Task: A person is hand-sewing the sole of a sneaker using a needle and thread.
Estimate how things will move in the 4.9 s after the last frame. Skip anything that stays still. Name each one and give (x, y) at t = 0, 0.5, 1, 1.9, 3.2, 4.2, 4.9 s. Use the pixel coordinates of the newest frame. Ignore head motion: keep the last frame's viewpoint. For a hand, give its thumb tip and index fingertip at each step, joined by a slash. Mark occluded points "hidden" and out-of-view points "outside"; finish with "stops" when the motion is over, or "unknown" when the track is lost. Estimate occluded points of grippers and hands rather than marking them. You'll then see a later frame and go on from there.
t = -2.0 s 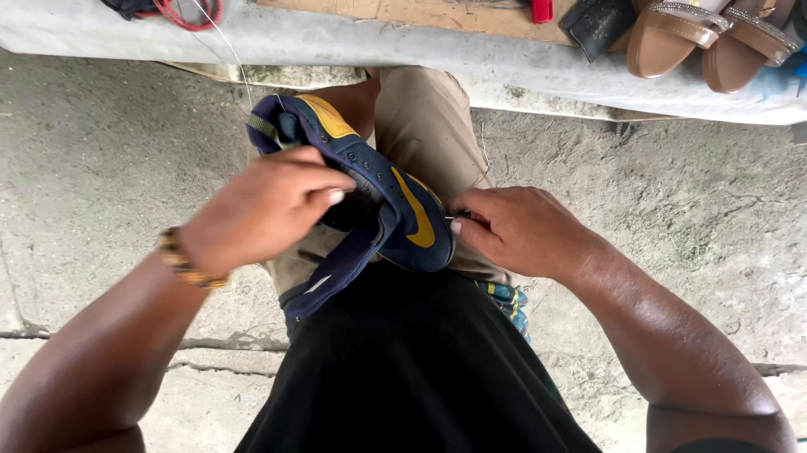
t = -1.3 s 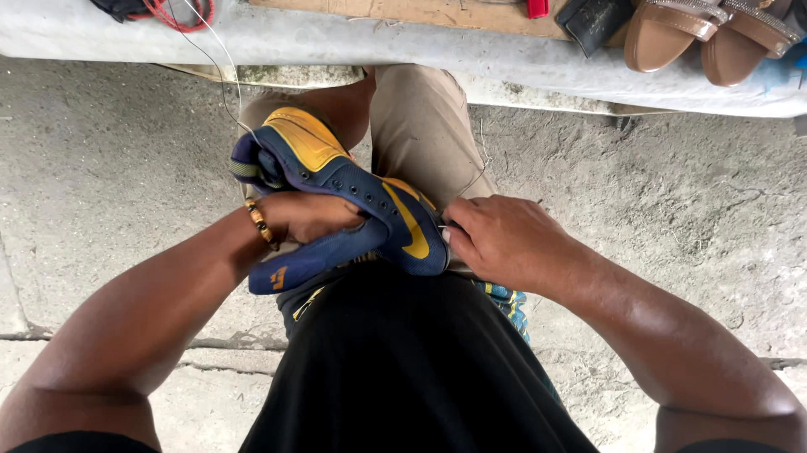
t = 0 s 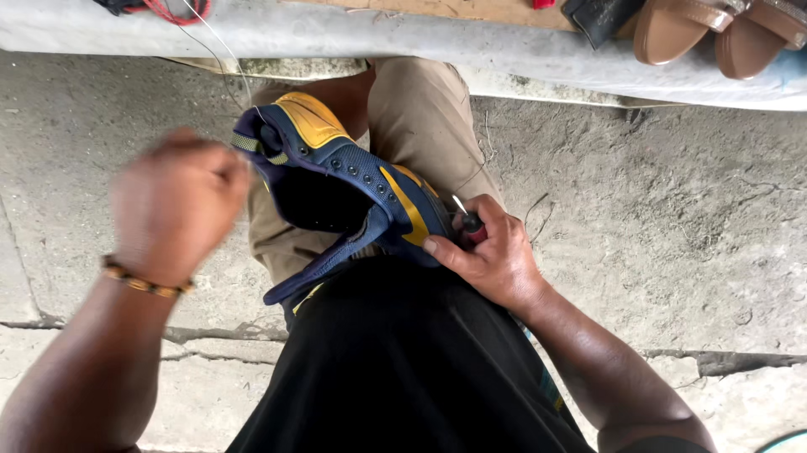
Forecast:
stitching awl with red and black handle: (472, 221) (479, 207) (488, 215) (544, 246) (500, 249) (471, 246) (476, 228)
dark sewing thread: (487, 157) (463, 201) (475, 204) (471, 224) (459, 203) (459, 203) hidden
left hand: (239, 156)/(232, 180) (285, 182)/(281, 179) (349, 209)/(340, 207) (354, 217)/(362, 205) (406, 215)/(403, 227) (419, 228)/(434, 218) (413, 235)/(423, 221)
right hand: (429, 243)/(460, 222) (478, 211)/(467, 196) (484, 219)/(473, 205) (534, 238)/(527, 265) (497, 265)/(485, 226) (480, 247)/(458, 240) (449, 249)/(446, 244)

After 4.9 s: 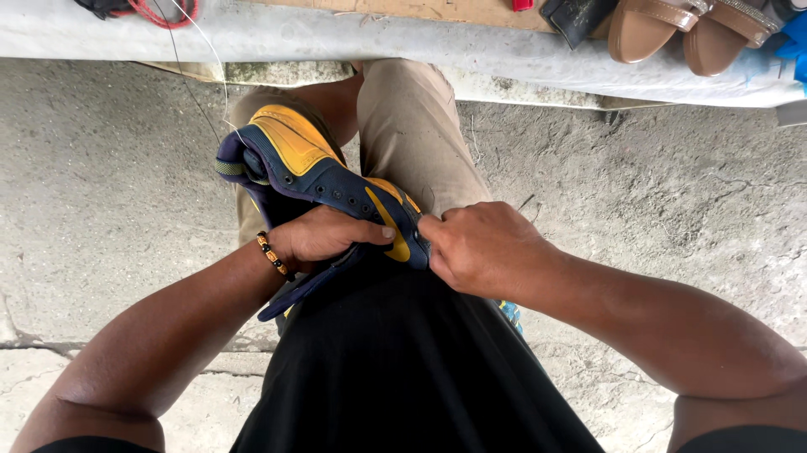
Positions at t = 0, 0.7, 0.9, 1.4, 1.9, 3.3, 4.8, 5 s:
navy and yellow sneaker: (333, 191) (340, 185) (340, 185) (340, 186) (343, 185) (344, 196) (346, 188) (348, 182)
stitching awl with red and black handle: (463, 223) (468, 207) (469, 208) (470, 209) (470, 207) (451, 228) (557, 242) (479, 222)
dark sewing thread: hidden hidden hidden hidden hidden hidden (485, 218) (464, 194)
left hand: (402, 233)/(412, 219) (282, 195)/(264, 157) (262, 221)/(257, 201) (246, 193)/(240, 193) (337, 222)/(322, 205) (354, 215)/(377, 196) (365, 195)/(372, 195) (363, 185)/(361, 193)
right hand: (438, 244)/(435, 241) (456, 215)/(439, 185) (460, 217)/(447, 190) (462, 219)/(446, 199) (463, 212)/(454, 196) (452, 234)/(469, 233) (566, 233)/(540, 234) (444, 247)/(467, 217)

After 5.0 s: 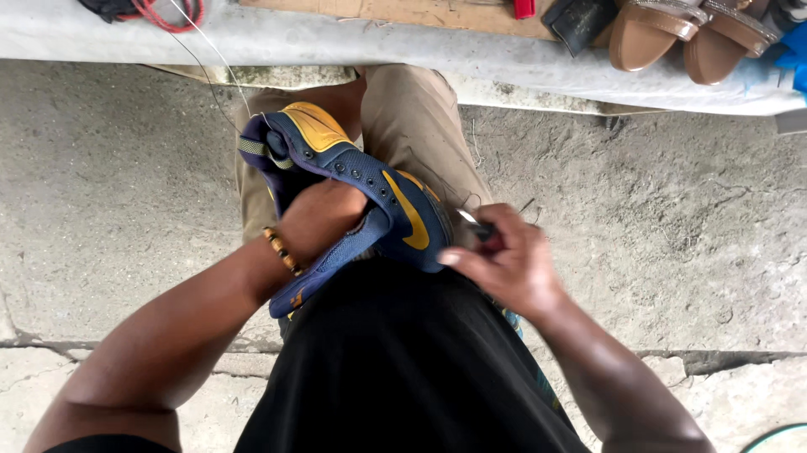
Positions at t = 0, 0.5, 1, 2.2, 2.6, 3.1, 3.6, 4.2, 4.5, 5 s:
stitching awl with red and black handle: (483, 229) (490, 226) (490, 223) (503, 253) (480, 238) (497, 233) (491, 256) (476, 249) (475, 250) (464, 245)
dark sewing thread: (469, 201) (449, 199) (470, 199) (470, 210) (465, 196) (467, 197) (477, 204) stops
left hand: (368, 188)/(366, 197) (222, 171)/(214, 142) (300, 210)/(351, 187) (346, 214)/(360, 198) (366, 208)/(348, 192) (317, 187)/(281, 195) (424, 243)/(443, 218) (436, 242)/(444, 223) (446, 243)/(447, 230) (440, 245)/(433, 238)
right hand: (448, 253)/(471, 223) (473, 233)/(473, 221) (489, 224)/(482, 211) (486, 235)/(457, 193) (432, 248)/(461, 234) (451, 233)/(465, 226) (494, 259)/(471, 231) (479, 254)/(460, 234) (483, 247)/(465, 244) (460, 246)/(452, 245)

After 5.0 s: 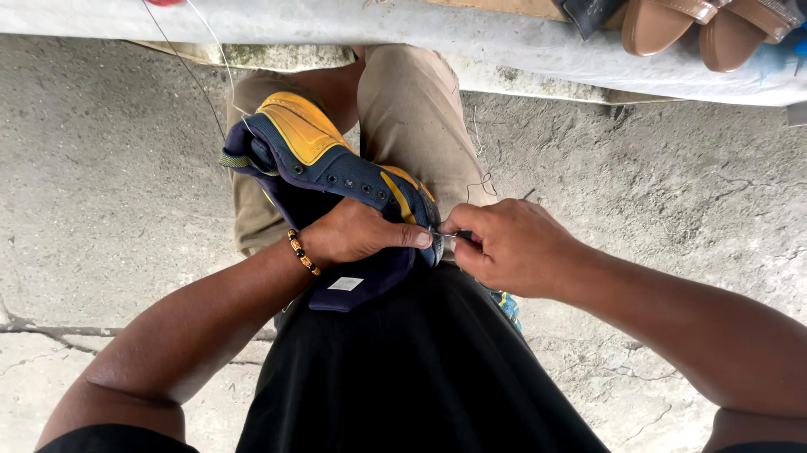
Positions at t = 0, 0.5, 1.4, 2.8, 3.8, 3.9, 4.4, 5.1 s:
stitching awl with red and black handle: (462, 235) (458, 226) (477, 214) (508, 207) (478, 206) (483, 201) (490, 187) (544, 221)
dark sewing thread: (473, 189) (473, 189) (345, 192) (475, 196) (468, 164) (468, 163) (471, 184) (478, 170)
left hand: (437, 235)/(430, 228) (438, 232)/(433, 221) (305, 196)/(326, 197) (362, 201)/(380, 185) (207, 145)/(175, 180) (210, 153)/(181, 183) (227, 153)/(225, 176) (328, 181)/(322, 166)
right hand: (457, 236)/(449, 235) (458, 229)/(448, 226) (465, 223)/(460, 210) (454, 222)/(508, 208) (440, 218)/(467, 202) (460, 212)/(467, 191) (484, 193)/(481, 179) (549, 208)/(536, 237)

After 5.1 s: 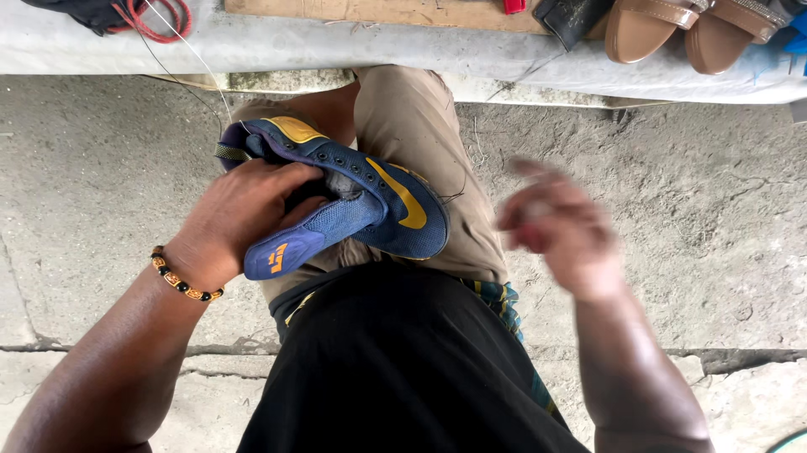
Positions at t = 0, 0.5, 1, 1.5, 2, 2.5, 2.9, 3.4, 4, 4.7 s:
navy and yellow sneaker: (340, 189) (341, 189) (343, 189) (343, 195) (338, 194) (337, 195) (335, 195) (329, 192) (323, 196) (336, 196)
stitching awl with red and black handle: (530, 234) (473, 218) (471, 217) (489, 243) (477, 243) (481, 245) (465, 239) (472, 220) (474, 208) (476, 195)
dark sewing thread: (462, 186) (462, 168) (462, 166) (460, 170) (460, 170) (460, 170) (460, 170) (460, 170) (460, 170) (282, 209)
left hand: (322, 201)/(316, 187) (297, 186)/(245, 192) (260, 175)/(211, 197) (392, 229)/(406, 218) (428, 233)/(435, 221) (435, 234)/(440, 222) (436, 227)/(435, 220) (426, 224)/(426, 216) (426, 188)/(406, 216) (229, 221)/(232, 208)
right hand: (533, 221)/(523, 249) (428, 231)/(467, 234) (429, 224)/(466, 232) (490, 251)/(469, 223) (475, 247)/(454, 221) (480, 245)/(455, 223) (468, 239)/(458, 242) (460, 222)/(449, 222) (442, 212)/(469, 219) (469, 206)/(456, 198)

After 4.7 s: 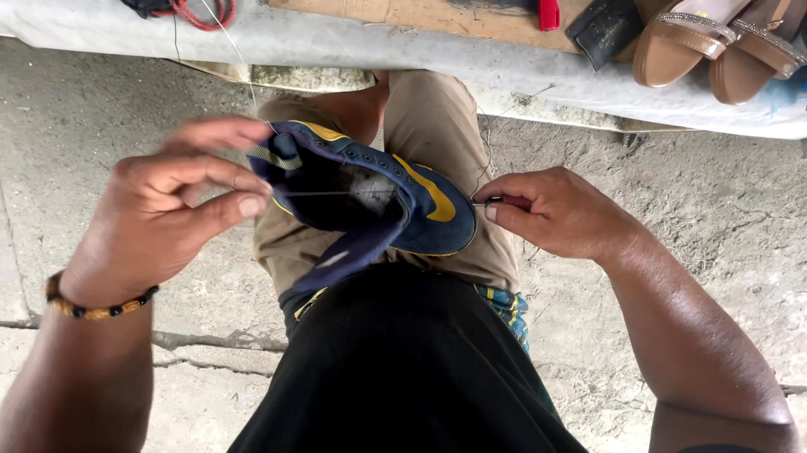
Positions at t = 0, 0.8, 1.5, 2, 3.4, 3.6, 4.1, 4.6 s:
navy and yellow sneaker: (366, 189) (358, 204) (355, 193) (363, 184) (369, 184) stops
stitching awl with red and black handle: (497, 200) (478, 226) (509, 214) (526, 216) (758, 215) (525, 217) (498, 220) (518, 229)
dark sewing thread: (328, 193) (484, 176) (481, 178) (490, 184) (617, 175) (485, 198) (496, 184) (491, 195)
left hand: (260, 204)/(264, 191) (411, 228)/(432, 222) (409, 217)/(429, 183) (375, 200)/(369, 201) (335, 200)/(338, 181) (342, 201)/(337, 181) (305, 164)/(257, 188) (390, 215)/(385, 220)
right hand: (489, 210)/(476, 202) (473, 227)/(494, 236) (469, 229)/(501, 216) (485, 239)/(505, 205) (794, 219)/outside (504, 225)/(495, 237) (455, 227)/(492, 239) (516, 236)/(490, 218)

